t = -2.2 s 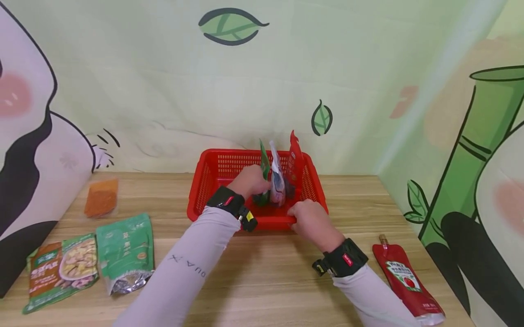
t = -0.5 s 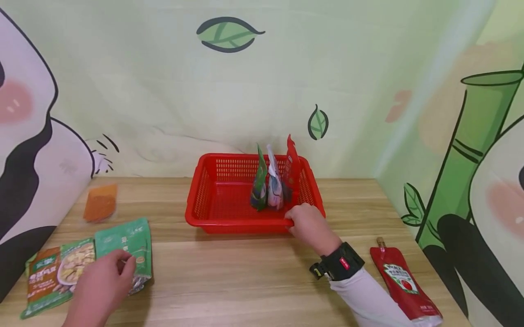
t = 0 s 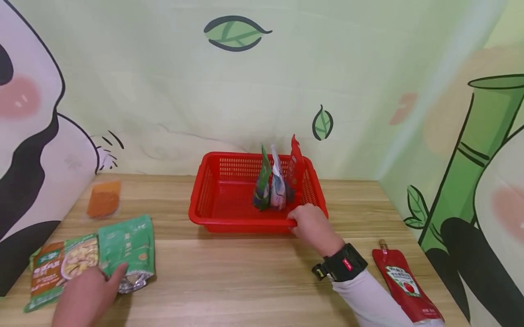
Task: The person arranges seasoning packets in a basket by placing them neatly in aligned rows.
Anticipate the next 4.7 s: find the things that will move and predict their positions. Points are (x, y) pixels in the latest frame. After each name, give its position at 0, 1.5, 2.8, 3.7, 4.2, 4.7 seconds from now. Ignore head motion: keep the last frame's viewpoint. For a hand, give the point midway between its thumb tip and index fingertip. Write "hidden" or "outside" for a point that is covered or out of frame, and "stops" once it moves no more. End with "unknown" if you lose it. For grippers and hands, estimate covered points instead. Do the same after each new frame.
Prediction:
green salt pouch: (127, 253) (131, 249) (145, 226) (202, 216) (232, 218) (253, 222)
left hand: (127, 272) (140, 260) (156, 236) (211, 232) (237, 235) (252, 240)
right hand: (285, 223) (283, 222) (284, 223) (274, 219) (247, 216) (243, 220)

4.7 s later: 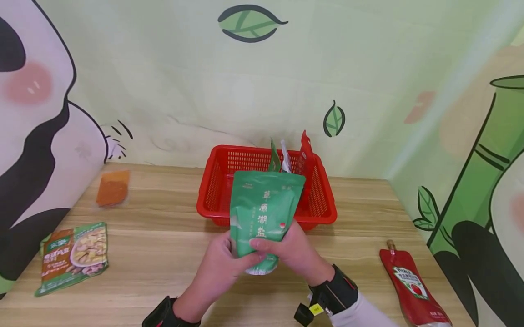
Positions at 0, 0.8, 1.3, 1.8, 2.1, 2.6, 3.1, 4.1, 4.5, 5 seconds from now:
green salt pouch: (264, 218) (279, 205) (263, 207) (266, 202) (264, 201) (253, 202) (236, 192) (251, 180) (257, 169) (257, 176)
left hand: (261, 236) (239, 221) (247, 206) (265, 208) (268, 204) (268, 204) (251, 196) (251, 179) (257, 164) (259, 166)
right hand: (252, 215) (265, 205) (252, 209) (254, 205) (253, 207) (243, 214) (239, 218) (268, 213) (280, 217) (282, 217)

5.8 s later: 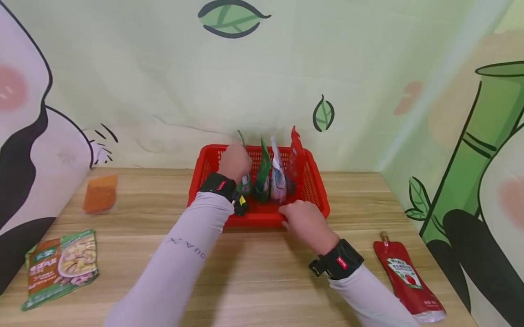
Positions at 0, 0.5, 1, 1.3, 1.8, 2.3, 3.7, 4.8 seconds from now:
left hand: (246, 159) (249, 163) (252, 173) (252, 174) (253, 177) (251, 180) (230, 217) (229, 216)
right hand: (276, 217) (275, 217) (275, 217) (275, 217) (275, 216) (275, 217) (275, 217) (292, 212)

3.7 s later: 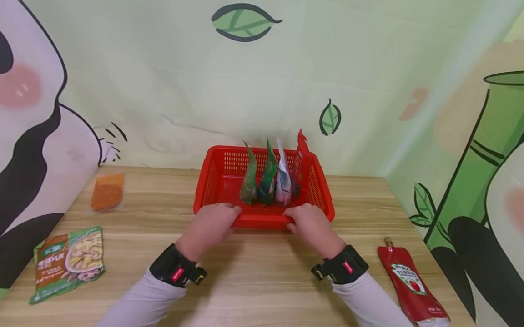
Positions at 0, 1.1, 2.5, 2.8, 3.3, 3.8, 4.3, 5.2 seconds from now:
red Heinz ketchup pouch: (411, 282) (411, 282) (408, 281) (409, 281) (409, 280) (409, 279) (409, 278) (371, 262)
right hand: (280, 219) (297, 214) (398, 291) stops

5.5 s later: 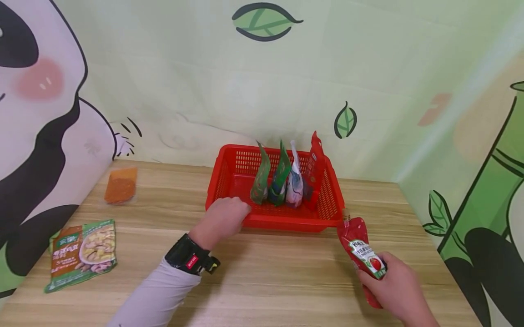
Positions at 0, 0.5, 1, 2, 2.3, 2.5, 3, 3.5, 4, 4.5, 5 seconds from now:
red Heinz ketchup pouch: (366, 260) (347, 251) (328, 246) (308, 248) (305, 250) (303, 255) (298, 264) (299, 259) (311, 237) (306, 224) (298, 219)
left hand: (244, 217) (249, 218) (263, 220) (292, 216) (292, 217) (295, 220) (298, 227) (293, 218) (297, 216) (310, 215) (299, 213)
right hand: (353, 258) (335, 248) (317, 242) (300, 245) (295, 245) (290, 245) (282, 255) (283, 248) (289, 234) unknown

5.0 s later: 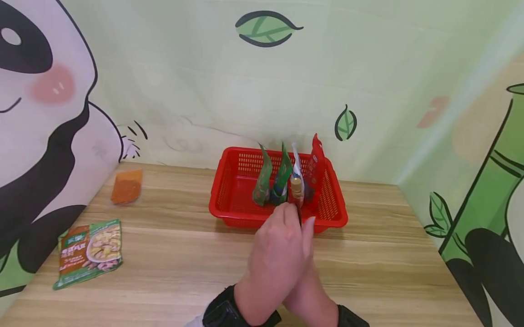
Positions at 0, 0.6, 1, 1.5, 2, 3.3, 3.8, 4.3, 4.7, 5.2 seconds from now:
red Heinz ketchup pouch: (299, 218) (279, 223) (263, 206) (255, 179) (247, 173) (248, 178) stops
left hand: (300, 212) (280, 207) (268, 186) (254, 162) (250, 150) (251, 157) (249, 160) (248, 165) (248, 167) (231, 164)
right hand: (275, 244) (269, 227) (288, 226) (305, 220) stops

